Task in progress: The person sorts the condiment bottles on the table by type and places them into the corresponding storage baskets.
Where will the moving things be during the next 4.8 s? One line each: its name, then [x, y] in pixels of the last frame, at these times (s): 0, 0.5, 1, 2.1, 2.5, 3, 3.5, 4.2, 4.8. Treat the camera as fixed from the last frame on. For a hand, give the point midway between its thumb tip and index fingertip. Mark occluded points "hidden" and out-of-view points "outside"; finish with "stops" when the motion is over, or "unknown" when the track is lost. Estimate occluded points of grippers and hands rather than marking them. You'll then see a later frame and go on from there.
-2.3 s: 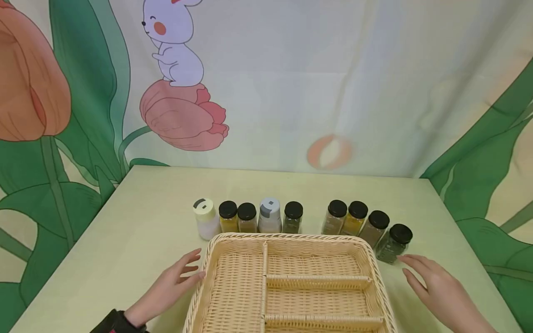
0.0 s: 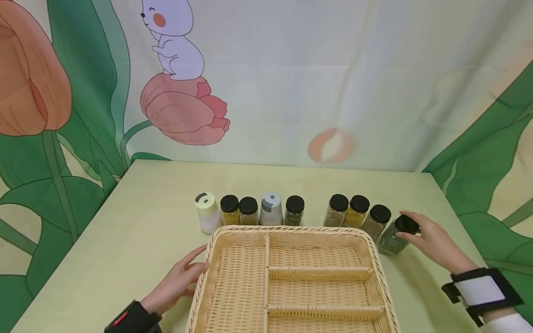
black-lidded jar of green herbs: [399, 235] [403, 226] [382, 227] [300, 256] [287, 267] [282, 275] [280, 278] [280, 280] [282, 281]
right hand: [378, 215] [381, 207] [360, 209] [286, 240] [275, 251] [268, 259] [267, 263] [267, 264] [274, 244]

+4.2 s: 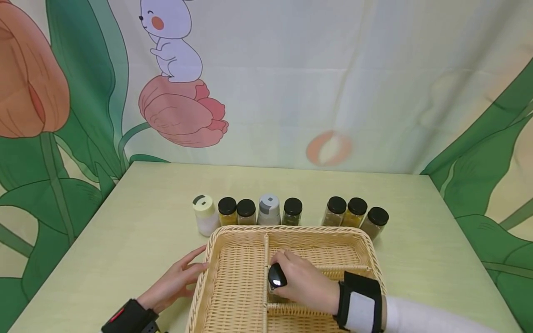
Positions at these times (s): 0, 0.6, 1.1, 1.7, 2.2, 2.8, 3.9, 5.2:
black-lidded jar of brown spice: [374, 223] [374, 223] [374, 223] [374, 223] [374, 223] [374, 222] [372, 220] [375, 211]
right hand: [265, 265] [272, 245] [300, 209] [335, 197] [350, 202] [353, 209] [353, 205] [354, 197]

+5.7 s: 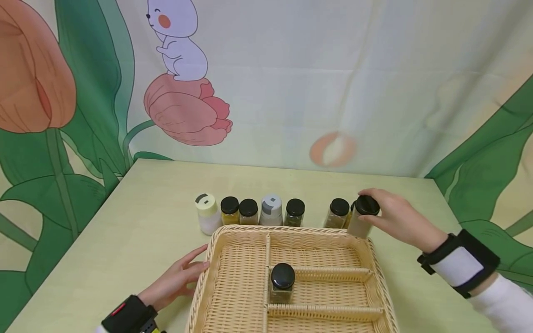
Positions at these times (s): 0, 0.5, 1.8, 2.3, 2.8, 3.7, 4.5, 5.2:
black-lidded jar of brown spice: [363, 216] [337, 221] [291, 243] [285, 247] [281, 247] stops
right hand: [343, 201] [320, 206] [278, 229] [274, 233] [270, 234] [268, 236] [266, 237] [277, 214]

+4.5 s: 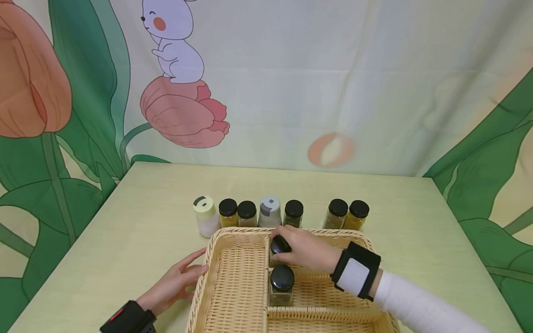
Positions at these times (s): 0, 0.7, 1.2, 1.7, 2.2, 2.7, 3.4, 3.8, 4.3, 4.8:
right hand: [265, 239] [276, 216] [293, 201] [314, 191] [331, 192] [337, 196] [338, 203] [336, 204] [337, 204] [341, 202]

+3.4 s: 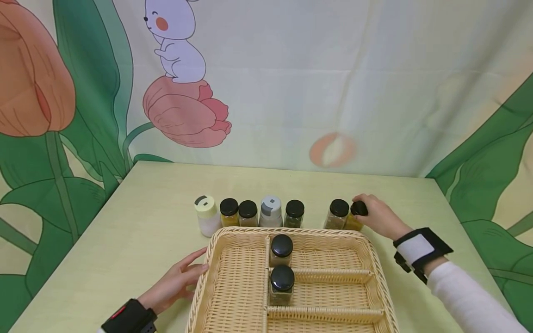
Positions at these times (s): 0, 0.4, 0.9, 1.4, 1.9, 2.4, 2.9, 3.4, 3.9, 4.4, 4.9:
black-lidded jar of yellow spice: [356, 216] [354, 216] [355, 216] [359, 216] [365, 208] [367, 207] [358, 216] [343, 232] [329, 252] [319, 274] [310, 296]
right hand: [339, 204] [338, 204] [338, 204] [342, 202] [348, 193] [349, 191] [339, 200] [326, 214] [315, 233] [304, 255] [293, 279]

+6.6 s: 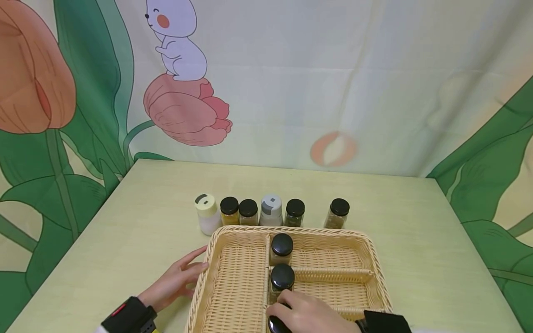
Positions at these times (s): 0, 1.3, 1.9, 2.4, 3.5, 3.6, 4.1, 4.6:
right hand: [260, 311] [261, 311] [260, 309] [262, 291] [291, 215] [295, 211] [311, 200] [319, 198]

